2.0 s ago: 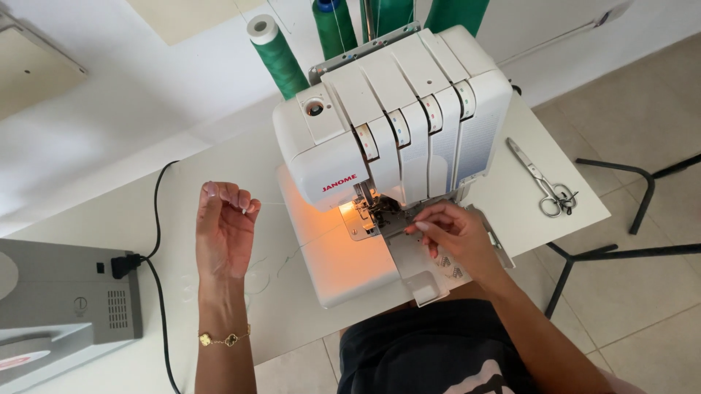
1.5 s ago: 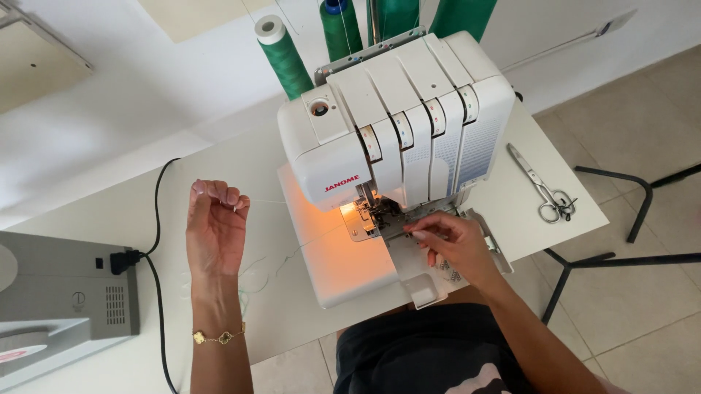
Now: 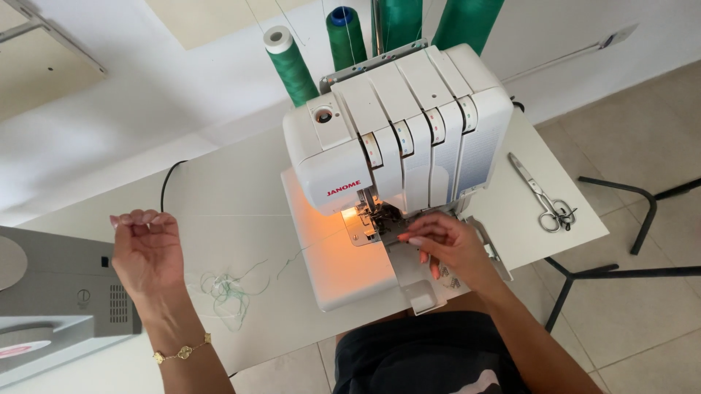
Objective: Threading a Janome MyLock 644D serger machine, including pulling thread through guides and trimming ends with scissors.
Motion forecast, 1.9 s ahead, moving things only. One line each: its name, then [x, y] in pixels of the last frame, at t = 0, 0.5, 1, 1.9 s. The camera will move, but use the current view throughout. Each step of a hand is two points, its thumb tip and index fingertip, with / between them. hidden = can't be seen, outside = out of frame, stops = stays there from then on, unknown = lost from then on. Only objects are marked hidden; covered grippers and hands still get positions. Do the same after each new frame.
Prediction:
green and white thread strand: [246, 216] [234, 222] [223, 227] [238, 235]
left hand: [124, 215]/[121, 224] [104, 234]/[92, 240] [79, 248]/[73, 256] [126, 245]/[130, 254]
right hand: [415, 239]/[411, 231] [424, 232]/[416, 226] [428, 236]/[416, 231] [422, 253]/[414, 247]

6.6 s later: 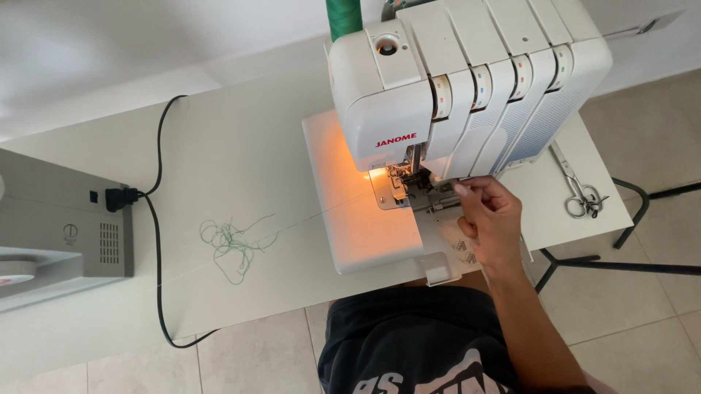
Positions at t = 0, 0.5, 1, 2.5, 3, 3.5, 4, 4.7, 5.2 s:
metal scissors: [573, 183] [573, 183] [573, 183] [579, 186] [578, 179] [570, 175] [567, 183] [582, 192] [583, 207]
green and white thread strand: hidden hidden [324, 216] [278, 203] [270, 199] [253, 202] [299, 210] [317, 192] [291, 192]
right hand: [456, 190]/[455, 186] [454, 188]/[456, 187] [451, 193]/[452, 189] [577, 196]/[594, 192] [572, 190]/[594, 193] [563, 180]/[575, 169] [559, 184]/[570, 174] [575, 205]/[586, 193] [578, 218]/[574, 206]

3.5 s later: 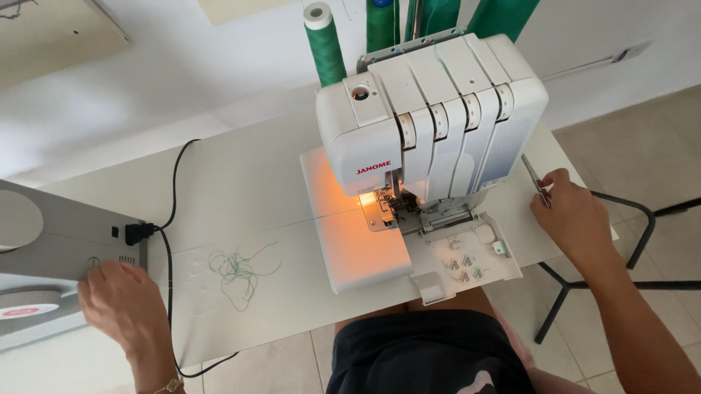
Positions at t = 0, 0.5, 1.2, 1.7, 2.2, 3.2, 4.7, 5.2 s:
metal scissors: [542, 193] [536, 201] [550, 207] [551, 220] [518, 198] [484, 309] [599, 215] [504, 170]
green and white thread strand: [252, 232] [291, 236] [308, 219] [286, 222] [274, 221] [333, 204] [331, 254] hidden
left hand: [115, 268]/[122, 274] [148, 265]/[161, 242] [257, 229]/[253, 256] [209, 233]/[214, 261] [194, 235]/[197, 257] [295, 204]/[291, 184] [227, 241]/[207, 214] [194, 210]/[160, 190]
right hand: [537, 198]/[547, 188] [530, 201]/[541, 192] [545, 220]/[556, 208] [547, 231]/[545, 221] [514, 213]/[522, 201] [499, 330]/[465, 303] [582, 253]/[597, 204] [522, 203]/[503, 173]

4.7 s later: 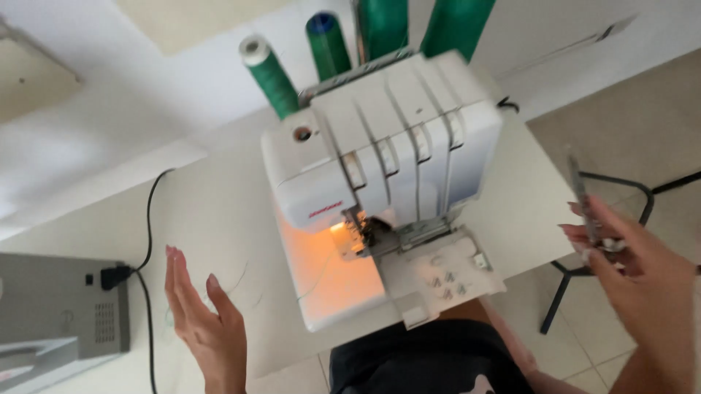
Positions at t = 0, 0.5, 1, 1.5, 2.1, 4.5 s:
metal scissors: [588, 217] [491, 168] [497, 176] stops
left hand: [204, 278]/[178, 254] [171, 246]/[134, 229] [166, 26]/[175, 15] outside outside outside
right hand: [576, 254]/[587, 202] [513, 200]/[491, 170] outside outside outside outside

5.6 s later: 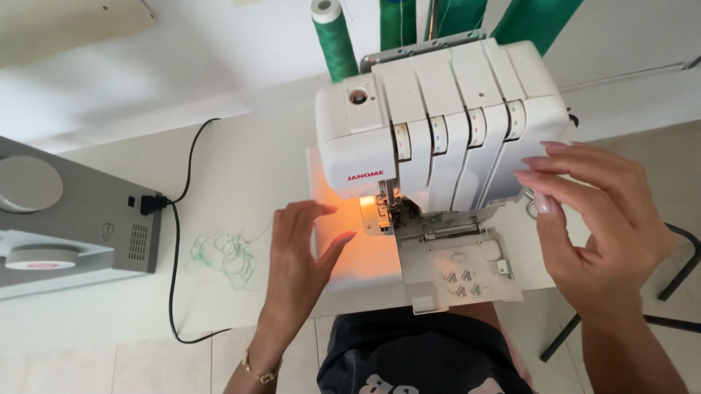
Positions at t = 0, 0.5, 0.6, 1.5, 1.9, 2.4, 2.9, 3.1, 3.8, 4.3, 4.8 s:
green and white thread strand: hidden [351, 233] [353, 230] [344, 213] [344, 205] [342, 205] [338, 208] [338, 210] [323, 211] [357, 214] [343, 213]
white thread strand: hidden hidden hidden hidden hidden hidden [399, 211] [415, 224] [421, 231] [429, 234] [432, 242]
left hand: [350, 233]/[333, 213] [339, 227]/[336, 234] [339, 229]/[336, 226] [317, 215]/[315, 204] [310, 208]/[307, 199] [310, 211]/[307, 202] [309, 211]/[307, 205] [309, 209]/[306, 206] [273, 213]/[267, 211] [351, 221]/[340, 212] [323, 218]/[317, 223]
right hand: [545, 179]/[527, 174] [455, 244]/[453, 228] [433, 237]/[433, 225] [428, 240]/[425, 239] [448, 233]/[444, 231] [434, 237]/[437, 228] [413, 234]/[412, 234] [446, 259]/[442, 256] [456, 273]/[451, 266] [478, 282]/[474, 271] [484, 297]/[479, 287]

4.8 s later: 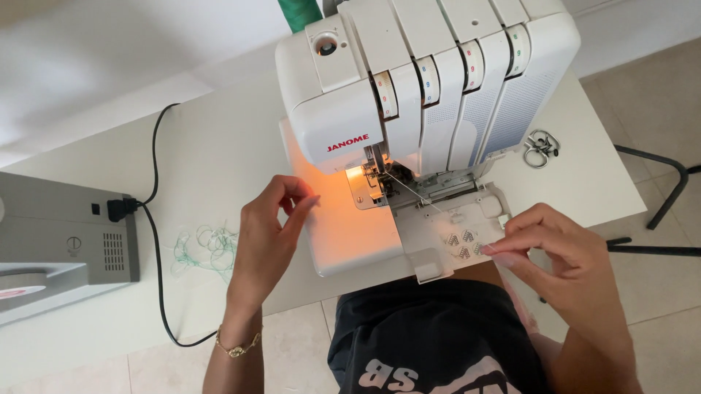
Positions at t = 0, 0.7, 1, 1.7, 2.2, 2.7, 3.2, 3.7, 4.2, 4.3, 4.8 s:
green and white thread strand: [334, 192] [323, 195] [326, 208] [330, 197] [320, 195] [325, 200] [321, 198] [319, 194] stops
white thread strand: [434, 208] [429, 216] [422, 228] [417, 235] [409, 230] hidden hidden hidden hidden hidden hidden
left hand: [312, 199]/[307, 205] [277, 201]/[277, 207] [278, 183]/[280, 189] [300, 197]/[301, 202] [278, 208]/[278, 214] [286, 216]/[288, 221] [280, 213]/[282, 218] [271, 207]/[274, 213] [269, 207]/[274, 212] [268, 207]/[274, 212] [280, 206]/[279, 209]
right hand: [496, 258]/[490, 249] [489, 279]/[482, 269] [461, 296]/[451, 296] [450, 305]/[445, 302] [451, 289]/[434, 285] [439, 200]/[432, 181] [445, 208]/[459, 211] [448, 222]/[443, 225] [453, 272]/[444, 254] [456, 281]/[449, 238] [479, 281]/[463, 274]

